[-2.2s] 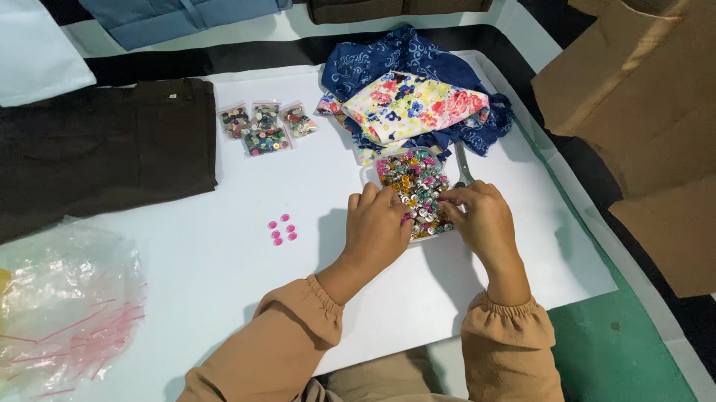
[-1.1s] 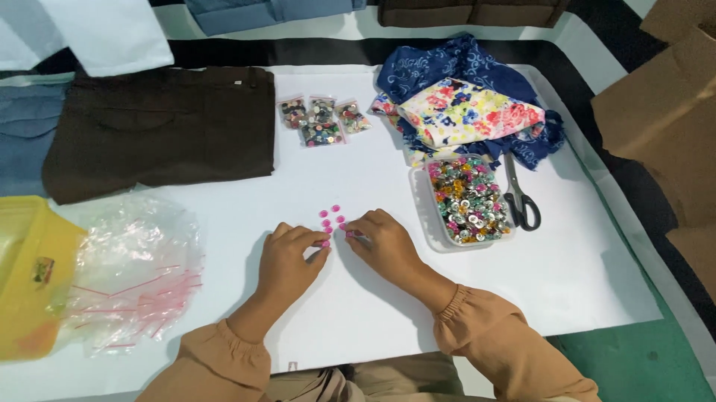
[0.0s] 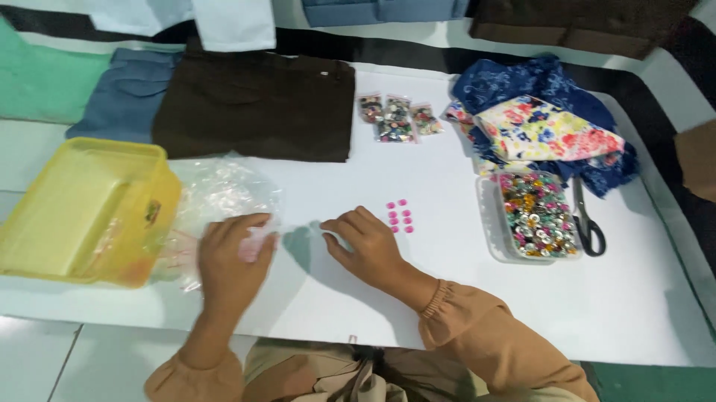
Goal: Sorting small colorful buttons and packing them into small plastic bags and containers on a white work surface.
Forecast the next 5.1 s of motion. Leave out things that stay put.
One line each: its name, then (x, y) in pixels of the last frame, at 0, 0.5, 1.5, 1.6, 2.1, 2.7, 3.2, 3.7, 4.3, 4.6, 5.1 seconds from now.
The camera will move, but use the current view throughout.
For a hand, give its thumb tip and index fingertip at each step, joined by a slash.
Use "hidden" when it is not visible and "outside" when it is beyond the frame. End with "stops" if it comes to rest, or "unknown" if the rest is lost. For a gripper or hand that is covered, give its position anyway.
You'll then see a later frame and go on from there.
pink button: (390, 205) (390, 205) (390, 205) (390, 205) (390, 205) (390, 205) (390, 205) (390, 205) (393, 199) (391, 161) hidden
small clear zip bag: hidden (195, 239) (273, 202) (309, 192) (384, 171) (380, 187) (378, 188) (362, 172) (364, 174) (368, 177) (369, 177)
left hand: (272, 238)/(269, 218) (185, 254)/(176, 210) (269, 205)/(264, 195) (307, 194)/(304, 189) (378, 169)/(376, 171) (375, 193)/(373, 192) (381, 196)/(387, 170) (377, 176)/(361, 154) (380, 179)/(363, 157) (388, 183)/(371, 161) (389, 185)/(374, 164)
right hand: (329, 232)/(323, 227) (204, 252)/(193, 231) (275, 183)/(269, 183) (313, 171)/(307, 172) (397, 154)/(394, 146) (386, 185)/(381, 181) (387, 189)/(385, 179) (404, 199)/(399, 197) (393, 198)/(386, 195) (390, 165)/(387, 153) (406, 199)/(402, 197)

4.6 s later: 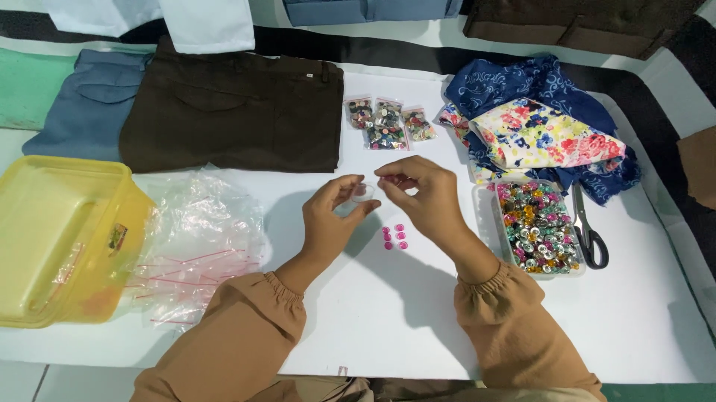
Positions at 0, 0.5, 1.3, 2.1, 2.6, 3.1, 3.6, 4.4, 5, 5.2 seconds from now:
pink button: (387, 237) (387, 237) (387, 237) (387, 237) (388, 236) (395, 212) hidden hidden hidden hidden
small clear zip bag: (358, 197) (360, 197) (359, 198) (362, 199) (362, 199) (361, 200) (366, 202) (362, 198) (366, 200) (372, 208)
left hand: (380, 203)/(361, 179) (381, 205)/(364, 182) (380, 205)/(363, 181) (384, 209)/(367, 185) (383, 207)/(366, 182) (381, 208)/(365, 183) (388, 210)/(371, 186) (380, 205)/(364, 181) (385, 209)/(368, 183) (394, 218)/(377, 190)
right hand: (382, 184)/(378, 171) (400, 216)/(395, 214) (394, 224)/(383, 222) (405, 233)/(402, 232) (395, 235)/(384, 234) (398, 220)/(385, 208) (391, 195)/(389, 184) (393, 250)/(382, 246) (406, 216)/(399, 209) (392, 205)/(384, 194)

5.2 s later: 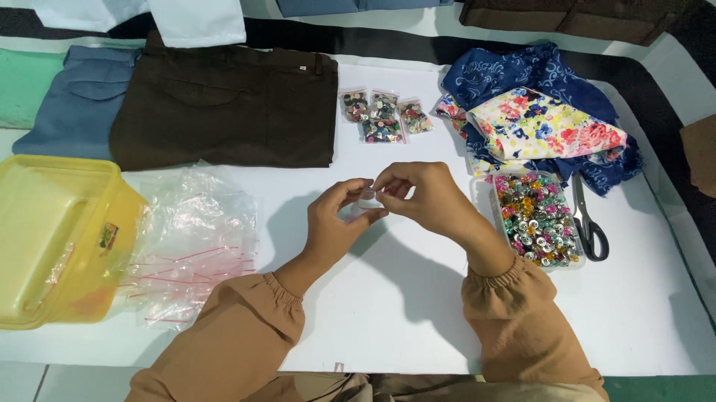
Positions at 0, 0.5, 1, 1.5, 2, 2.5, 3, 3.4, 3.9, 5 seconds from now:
small clear zip bag: (365, 202) (356, 207) (371, 205) (346, 216) (175, 298) (11, 290) hidden hidden hidden hidden
left hand: (387, 212)/(370, 184) (371, 205)/(357, 176) (357, 188)/(362, 184) (332, 199)/(330, 194) (149, 289)/(148, 276) outside (8, 306)/(16, 295) (25, 293)/(27, 265) (223, 222)/(225, 200) (518, 214)/(522, 201)
right hand: (384, 199)/(376, 188) (358, 203)/(363, 199) (379, 195)/(374, 173) (346, 221)/(342, 218) (193, 296)/(196, 287) (21, 265)/(15, 288) (71, 289)/(64, 283) (41, 253)/(46, 259) (258, 231)/(253, 221) (539, 216)/(536, 201)

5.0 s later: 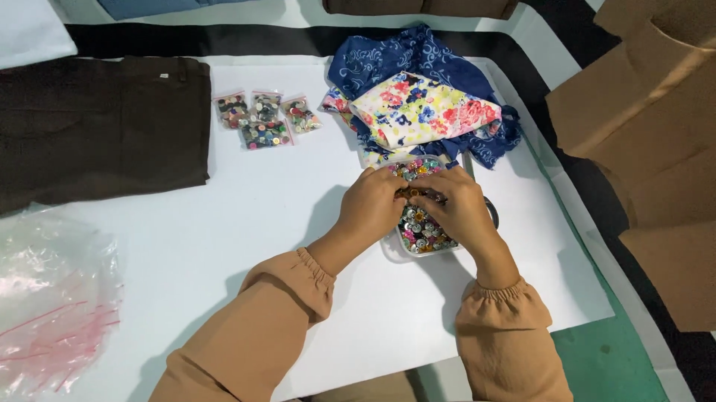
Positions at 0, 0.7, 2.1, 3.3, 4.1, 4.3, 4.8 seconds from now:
amber button: hidden (388, 186) hidden (263, 231) stops
amber button: hidden hidden hidden hidden hidden (325, 182) (264, 238)
left hand: (399, 199)/(402, 185) (386, 192)/(386, 181) (330, 212)/(334, 202) (384, 186)/(386, 181) (381, 177)/(388, 169) (324, 189)/(324, 179) (259, 247)/(258, 238)
right hand: (415, 198)/(410, 184) (417, 182)/(413, 176) (406, 171)/(396, 166) (415, 181)/(406, 167) (400, 172)/(392, 164) (339, 200)/(325, 185) (281, 240)/(268, 213)

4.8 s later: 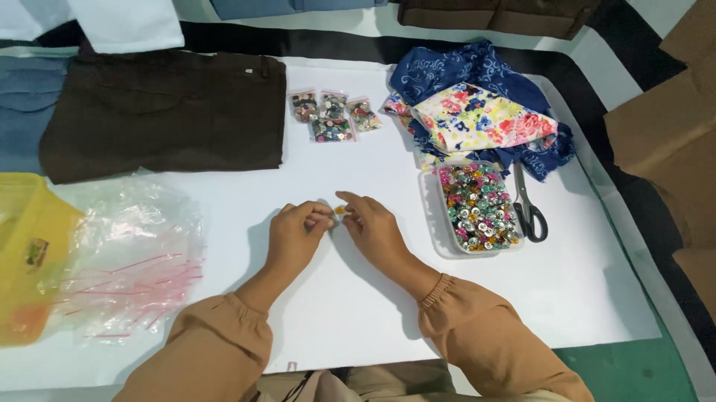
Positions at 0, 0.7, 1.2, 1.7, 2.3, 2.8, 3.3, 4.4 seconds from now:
amber button: hidden hidden hidden hidden hidden (453, 199) (334, 231) (331, 230)
amber button: hidden hidden hidden hidden hidden (476, 204) hidden (346, 228)
left hand: (329, 224)/(329, 215) (331, 213)/(329, 210) (448, 205)/(450, 200) (453, 201)/(450, 196) (451, 202)/(450, 198) (453, 200)/(450, 195) (333, 238)/(330, 232) (418, 259)/(426, 254)
right hand: (349, 220)/(341, 194) (362, 215)/(355, 191) (495, 198)/(486, 185) (477, 221)/(475, 207) (478, 214)/(478, 204) (479, 207)/(480, 197) (375, 238)/(374, 236) (483, 234)/(478, 220)

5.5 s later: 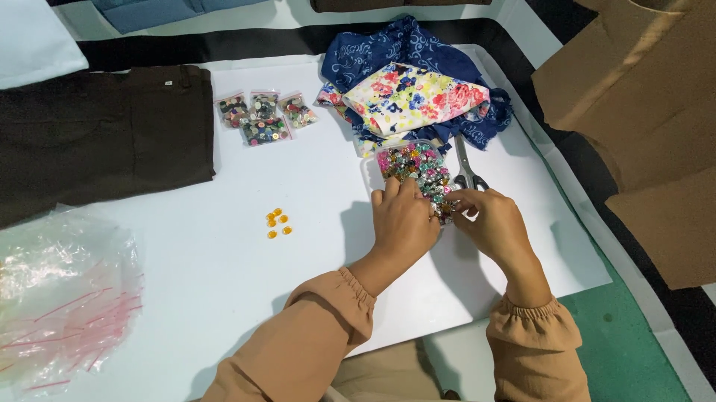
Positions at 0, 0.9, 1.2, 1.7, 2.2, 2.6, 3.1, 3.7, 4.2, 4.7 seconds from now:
small clear zip bag: hidden hidden hidden hidden hidden hidden hidden hidden (37, 312) (68, 265)
amber button: hidden hidden (388, 217) (266, 243) (269, 242) (270, 242) (268, 244) (268, 244) (268, 244) hidden
left hand: (430, 221)/(426, 217) (431, 218)/(425, 213) (389, 221)/(382, 216) (261, 249)/(253, 248) (261, 250)/(255, 246) (263, 251)/(258, 244) (240, 254)/(234, 243) (14, 346)/outside (32, 325)/(16, 308) (57, 257)/(58, 259)
right hand: (457, 219)/(447, 198) (456, 216)/(450, 197) (436, 203)/(432, 190) (295, 243)/(280, 234) (288, 244)/(274, 227) (299, 233)/(287, 216) (293, 226)/(284, 212) (88, 308)/(57, 307) (68, 297)/(50, 294) (83, 245)/(30, 229)

